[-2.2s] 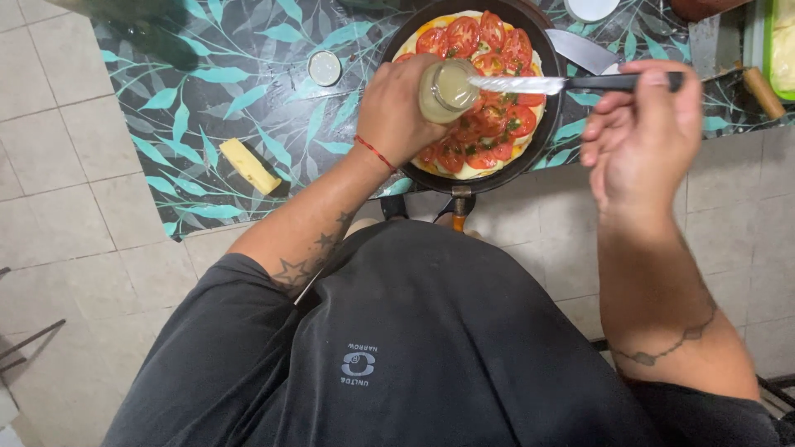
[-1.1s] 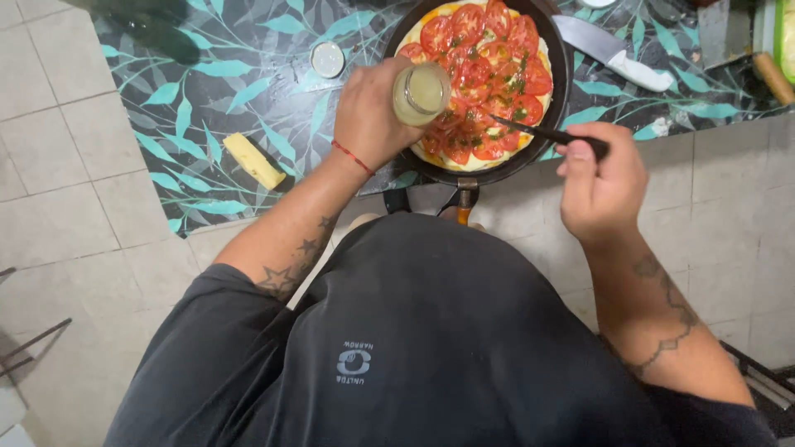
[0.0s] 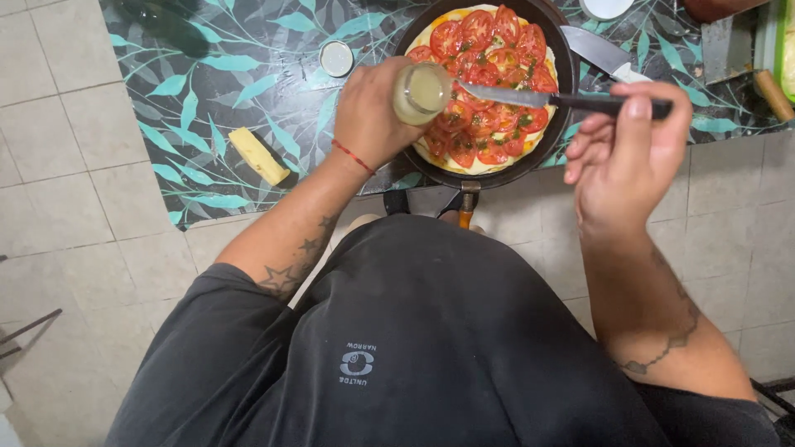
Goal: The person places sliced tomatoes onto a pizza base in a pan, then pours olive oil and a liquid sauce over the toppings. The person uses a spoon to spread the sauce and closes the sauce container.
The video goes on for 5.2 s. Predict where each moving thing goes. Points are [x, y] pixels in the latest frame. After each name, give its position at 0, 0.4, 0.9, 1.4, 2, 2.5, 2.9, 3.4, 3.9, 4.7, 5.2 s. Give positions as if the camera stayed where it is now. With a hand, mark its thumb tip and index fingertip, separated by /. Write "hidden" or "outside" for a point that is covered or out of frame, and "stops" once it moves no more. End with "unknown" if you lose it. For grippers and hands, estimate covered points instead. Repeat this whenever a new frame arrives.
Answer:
small glass jar of pale sauce: [421, 93] [375, 96] [380, 96] [415, 103] [450, 95] [409, 87] [392, 93] [415, 121] [393, 160] [350, 123] [353, 123]
black-handled table knife: [562, 101] [572, 148] [512, 93] [536, 115] [522, 80] [576, 48] [630, 118] [559, 147] [590, 121] [557, 102] [594, 130]
left hand: [439, 119]/[415, 73] [389, 118]/[370, 75] [395, 115]/[374, 78] [428, 120]/[411, 85] [457, 119]/[441, 74] [429, 116]/[400, 67] [407, 116]/[383, 76] [423, 142]/[400, 103] [413, 168]/[377, 124] [372, 148]/[341, 103] [309, 87]/[300, 59]
right hand: [633, 99]/[621, 95] [606, 154]/[599, 143] [530, 107]/[525, 89] [586, 116]/[573, 103] [570, 61]/[557, 62] [649, 44]/[636, 41] [681, 119]/[675, 113] [588, 155]/[581, 142] [607, 118]/[603, 111] [596, 125]/[593, 118] [619, 158]/[622, 146]

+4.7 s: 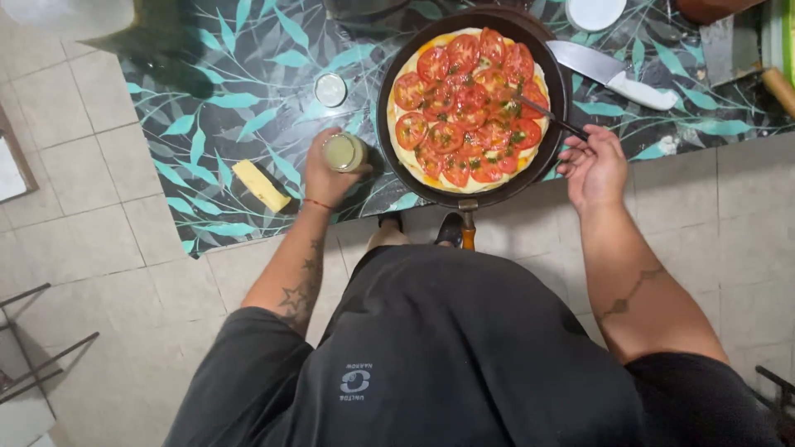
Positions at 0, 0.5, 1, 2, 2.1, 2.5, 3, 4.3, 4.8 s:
small glass jar of pale sauce: [344, 153] [347, 153] [347, 153] [347, 153] [347, 153] [347, 153] [336, 155] [335, 156] [328, 163]
black-handled table knife: [553, 118] [593, 143] [568, 118] [633, 35] [625, 27] [610, 11] stops
green jar lid with white underside: [330, 89] [330, 89] [330, 86] [277, 115] [286, 128] [330, 154] [327, 154] [316, 153] [313, 157]
left hand: [370, 174]/[338, 133] [307, 120]/[298, 95] [340, 110]/[334, 72] [280, 124]/[268, 105] [291, 139]/[275, 121] [342, 166]/[318, 158] [351, 168]/[325, 162] [364, 169]/[338, 129] [368, 175]/[342, 130]
right hand: [595, 138]/[591, 131] [622, 170]/[624, 157] [622, 131]/[607, 137] [676, 40]/[655, 45] [662, 29]/[637, 40] [613, 63]/[608, 54] [345, 175]/[328, 126] [337, 175]/[325, 138] [350, 178]/[322, 156]

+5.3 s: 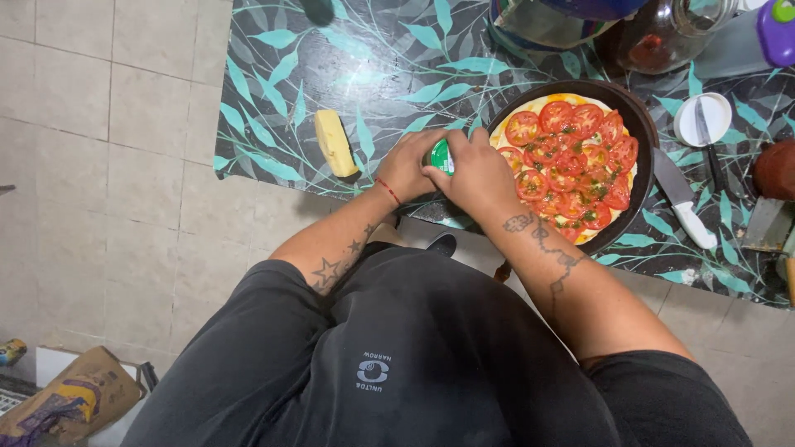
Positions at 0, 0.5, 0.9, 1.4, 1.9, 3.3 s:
small glass jar of pale sauce: [439, 160] [391, 45] outside outside outside hidden
green jar lid with white underside: [441, 155] [392, 36] [385, 17] outside outside outside
block of yellow cheese: [334, 143] [334, 143] [334, 143] [334, 143] [433, 160] [625, 255]
left hand: [446, 179]/[449, 134] [421, 64]/[386, 27] outside [357, 145]/[319, 96] [447, 176]/[428, 120] outside
right hand: [429, 174]/[447, 139] [455, 171]/[480, 140] [476, 179]/[490, 154] [482, 187]/[482, 159] [498, 179]/[494, 163] [665, 237]/[626, 215]

